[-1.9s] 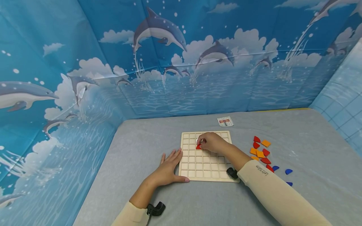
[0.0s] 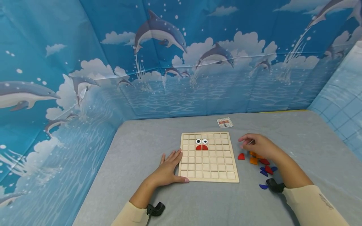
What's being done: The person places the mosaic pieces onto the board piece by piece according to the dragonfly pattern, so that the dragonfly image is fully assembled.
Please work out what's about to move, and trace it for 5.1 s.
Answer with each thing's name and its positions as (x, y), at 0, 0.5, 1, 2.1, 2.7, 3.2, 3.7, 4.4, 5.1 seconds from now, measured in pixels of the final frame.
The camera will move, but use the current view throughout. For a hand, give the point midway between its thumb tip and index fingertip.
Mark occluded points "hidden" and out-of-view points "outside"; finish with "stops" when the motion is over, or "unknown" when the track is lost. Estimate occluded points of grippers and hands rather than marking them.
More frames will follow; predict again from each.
red quarter-circle tile: (241, 157) (241, 157) (241, 157) (240, 151) (228, 152) (217, 151) (206, 152) (199, 152) (199, 153)
right hand: (245, 144) (245, 154) (245, 157) (244, 152) (233, 150) (221, 149) (213, 150) (205, 150) (204, 151)

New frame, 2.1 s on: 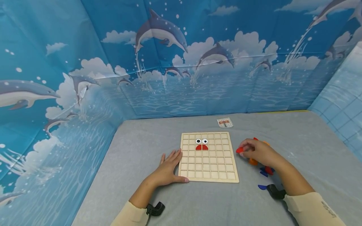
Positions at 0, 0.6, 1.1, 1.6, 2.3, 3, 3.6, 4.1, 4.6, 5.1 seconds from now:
red quarter-circle tile: (240, 151) (229, 152) (217, 151) (206, 152) (199, 152) stops
right hand: (244, 152) (234, 150) (222, 149) (213, 150) (206, 150) (204, 151) (204, 153) (205, 150) (219, 141) (243, 132)

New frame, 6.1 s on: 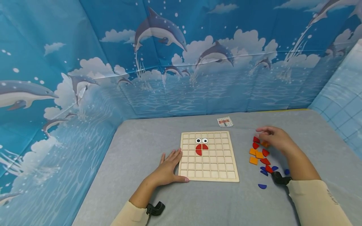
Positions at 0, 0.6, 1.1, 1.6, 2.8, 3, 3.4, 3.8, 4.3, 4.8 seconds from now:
red quarter-circle tile: (256, 139) (255, 139) (255, 139) (255, 139) (224, 147) (218, 149) (209, 152) (205, 152) stops
right hand: (262, 132) (262, 137) (261, 139) (260, 139) (231, 145) (225, 148) (216, 150) (213, 151) stops

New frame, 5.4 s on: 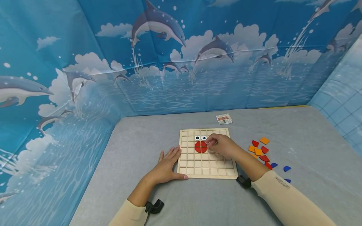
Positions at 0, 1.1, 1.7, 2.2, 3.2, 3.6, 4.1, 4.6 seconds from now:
orange square tile: (259, 151) (259, 151) (259, 151) (259, 152) (253, 146) (238, 144) (222, 143) (214, 143)
right hand: (214, 146) (251, 138) (261, 150) (263, 153) (256, 147) (244, 145) (228, 145) (221, 144)

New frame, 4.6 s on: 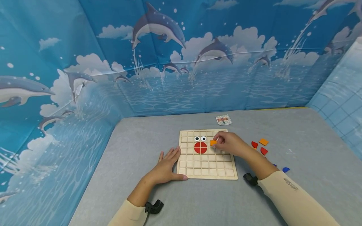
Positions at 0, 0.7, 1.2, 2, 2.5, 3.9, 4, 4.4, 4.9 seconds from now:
right hand: (220, 144) (217, 145) (217, 145) (219, 142) (232, 135) (257, 148) (257, 149) stops

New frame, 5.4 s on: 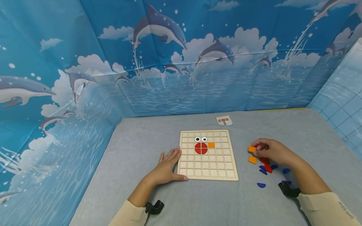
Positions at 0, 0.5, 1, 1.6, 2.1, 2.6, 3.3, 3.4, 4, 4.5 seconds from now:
orange square tile: (252, 149) (239, 149) (225, 149) (214, 151) stops
right hand: (257, 150) (244, 149) (231, 150) (220, 152) (219, 152) (219, 152) (220, 150) (221, 149) (242, 136) (254, 136)

